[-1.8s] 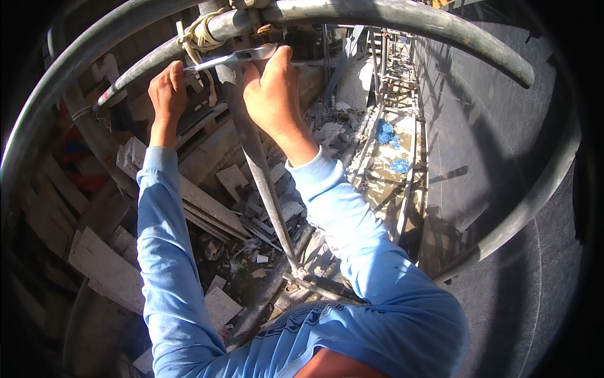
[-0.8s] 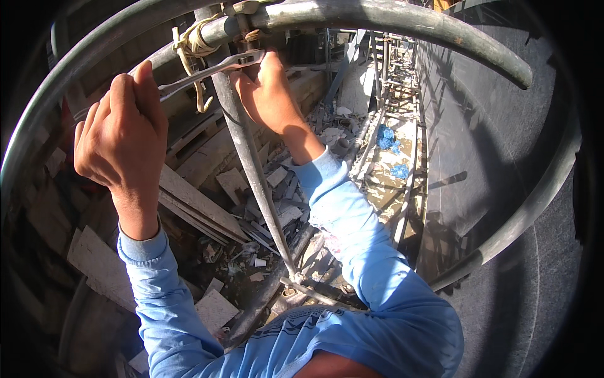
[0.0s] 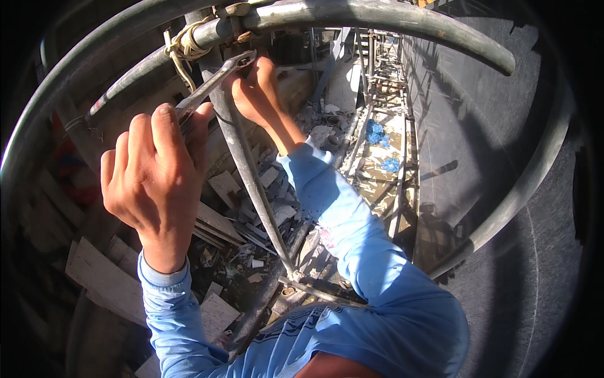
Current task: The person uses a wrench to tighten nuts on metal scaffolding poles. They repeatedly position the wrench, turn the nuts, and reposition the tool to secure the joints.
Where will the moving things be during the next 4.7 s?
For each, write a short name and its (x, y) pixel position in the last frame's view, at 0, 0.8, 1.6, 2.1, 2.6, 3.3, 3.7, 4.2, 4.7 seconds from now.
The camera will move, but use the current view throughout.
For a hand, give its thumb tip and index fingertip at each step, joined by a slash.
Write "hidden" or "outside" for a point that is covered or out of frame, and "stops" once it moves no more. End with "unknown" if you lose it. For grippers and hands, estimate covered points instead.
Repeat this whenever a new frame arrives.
steel ratchet wrench with pointed handle: (203, 92) (194, 77) (199, 80) (212, 77) (210, 58) (298, 67) (186, 82) (215, 56) (256, 69)
left hand: (180, 99)/(166, 115) (159, 97)/(154, 97) (168, 105)/(150, 105) (174, 108)/(167, 98) (181, 70)/(177, 71) (308, 93)/(320, 73) (132, 127)/(127, 115) (189, 70)/(184, 70) (234, 111)/(226, 95)
right hand: (234, 68)/(239, 67) (244, 64)/(257, 57) (231, 73)/(227, 78) (236, 67)/(239, 70) (230, 68)/(239, 70) (226, 71)/(226, 77) (230, 62)/(234, 66) (230, 62)/(235, 61) (237, 66)/(231, 67)

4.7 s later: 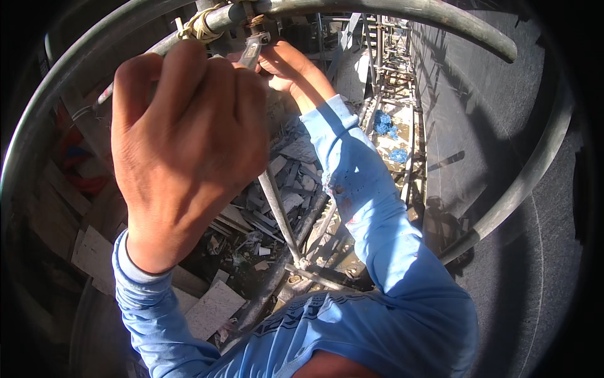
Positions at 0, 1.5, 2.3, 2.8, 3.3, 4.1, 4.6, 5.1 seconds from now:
steel ratchet wrench with pointed handle: (248, 57) (222, 74) (185, 71) (202, 70) (200, 99) (328, 150) (314, 124) (303, 148)
scaffold clamp with rusty bolt: (249, 13) (249, 13) (249, 13) (249, 13) (249, 13) (245, 26) (240, 31) (243, 34)
left hand: (229, 93)/(221, 77) (172, 133)/(182, 91) (139, 107)/(135, 98) (173, 96)/(170, 87) (156, 131)/(155, 121) (234, 23)/(235, 37) (218, 35)/(233, 34) (234, 34)/(243, 39)
right hand: (230, 56)/(224, 58) (199, 67)/(201, 65) (228, 60)/(228, 59) (221, 51)/(225, 52) (235, 80)/(227, 83) (314, 123)/(314, 121) (279, 78)/(289, 77) (282, 99)/(287, 103)

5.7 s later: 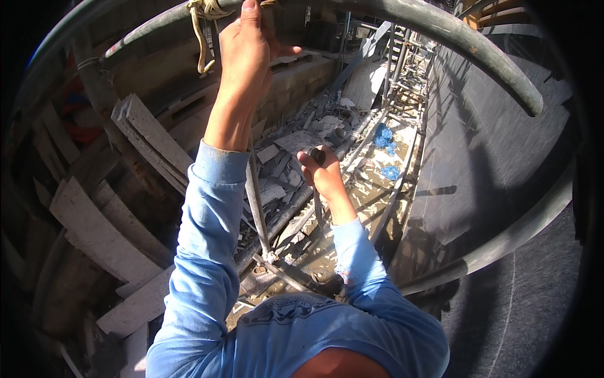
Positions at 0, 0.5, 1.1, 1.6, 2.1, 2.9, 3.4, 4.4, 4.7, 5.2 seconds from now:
steel ratchet wrench with pointed handle: (317, 194) (345, 168) hidden hidden hidden (342, 61) (307, 264) (255, 205) (303, 223) (299, 244)
scaffold clamp with rusty bolt: (264, 4) outside outside (258, 22) hidden hidden hidden hidden hidden hidden
swivel scaffold coupler with rusty bolts: hidden hidden hidden hidden hidden hidden hidden (183, 190) (271, 207) (274, 251)
long dark steel scaffold pipe: (71, 24) (71, 24) outside outside outside outside stops
left hand: (232, 3)/(251, 25) (193, 11)/(191, 17) outside outside (183, 90)/(182, 77) (42, 202)/(38, 206) unknown
right hand: (301, 157)/(310, 162) (333, 159)/(343, 157) outside outside unknown

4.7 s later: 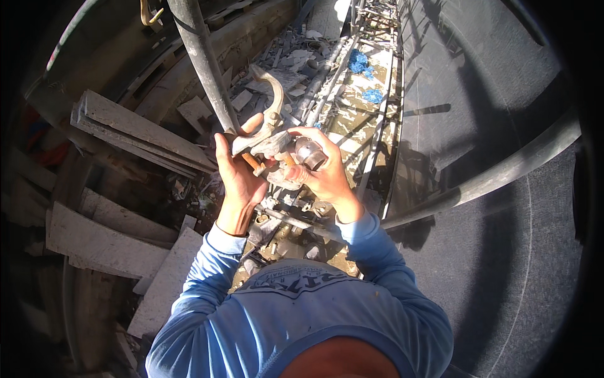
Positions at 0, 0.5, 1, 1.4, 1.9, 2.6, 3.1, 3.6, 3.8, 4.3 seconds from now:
steel ratchet wrench with pointed handle: (309, 154) (307, 180) (291, 217) (284, 216) (274, 199) (328, 172) (338, 151) hidden hidden outside
swivel scaffold coupler with rusty bolts: (267, 144) (279, 194) (250, 230) (239, 227) (244, 222) (263, 199) (313, 87) hidden hidden hidden
left hand: (210, 135)/(258, 118) (240, 182)/(269, 175) (215, 235)/(239, 209) (193, 205)/(206, 206) (223, 214)/(209, 192) (254, 181)/(254, 173) (268, 68)/(284, 78) unknown
right hand: (280, 170)/(289, 132) (290, 193)/(296, 176) (273, 233)/(275, 209) (264, 229)/(267, 208) (258, 215)/(260, 200) (302, 186)/(310, 167) (270, 135)/(374, 96) unknown

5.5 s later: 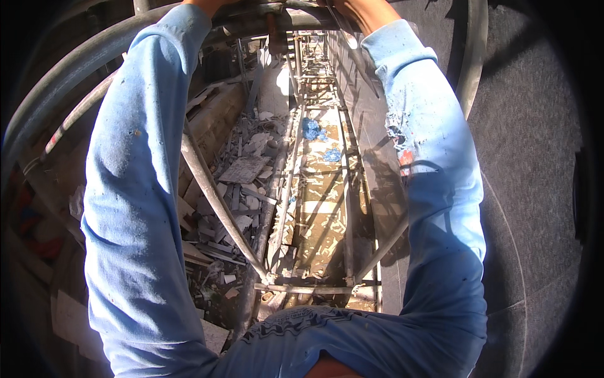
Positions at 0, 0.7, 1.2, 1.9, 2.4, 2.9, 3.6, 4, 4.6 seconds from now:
steel ratchet wrench with pointed handle: (347, 40) (333, 31) (336, 41) (350, 55) (352, 26) (348, 36) (290, 106) (271, 93) (302, 93)
swivel scaffold coupler with rusty bolts: (272, 13) (268, 7) (274, 1) (274, 8) (270, 12) (270, 11) (253, 20) (255, 19) (250, 23)
long dark steel scaffold pipe: (99, 49) (99, 49) outside outside (75, 39) (94, 20) (139, 1) stops
left hand: outside (102, 54)/(105, 68) unknown
right hand: outside outside outside outside outside outside (277, 49)/(267, 51) (265, 44)/(256, 41) (278, 40)/(267, 46)

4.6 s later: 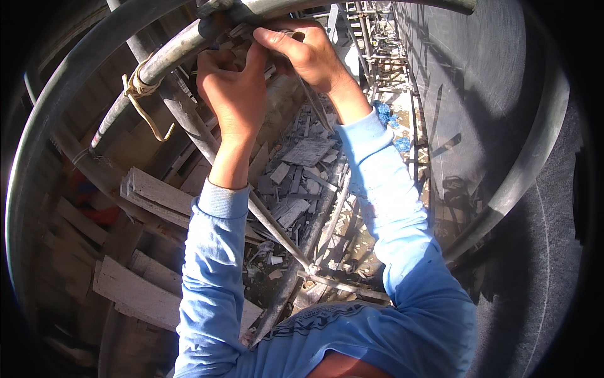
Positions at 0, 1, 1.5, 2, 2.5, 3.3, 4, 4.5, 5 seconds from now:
steel ratchet wrench with pointed handle: (313, 99) (338, 172) (328, 108) (301, 66) (301, 63) (289, 54) (289, 62) (298, 50) (306, 47)
swivel scaffold coupler with rusty bolts: (223, 21) (245, 38) (249, 34) (253, 29) (254, 38) (255, 43) (232, 36) (225, 45) (224, 39)
left hand: (259, 41)/(243, 53) (264, 34)/(257, 40) (296, 99)/(301, 77) (260, 70)/(273, 50) (284, 62)/(285, 66) (226, 45)/(267, 36) (214, 6)/(212, 2) (239, 36)/outside (252, 52)/outside
right hand: (260, 33)/(259, 42) (310, 115)/(307, 110) (286, 98)/(315, 113) (319, 64)/(316, 63) (322, 70)/(322, 69) (309, 58)/(301, 50) (320, 70)/(320, 63) (323, 57)/(316, 39) (316, 54)/(318, 44)

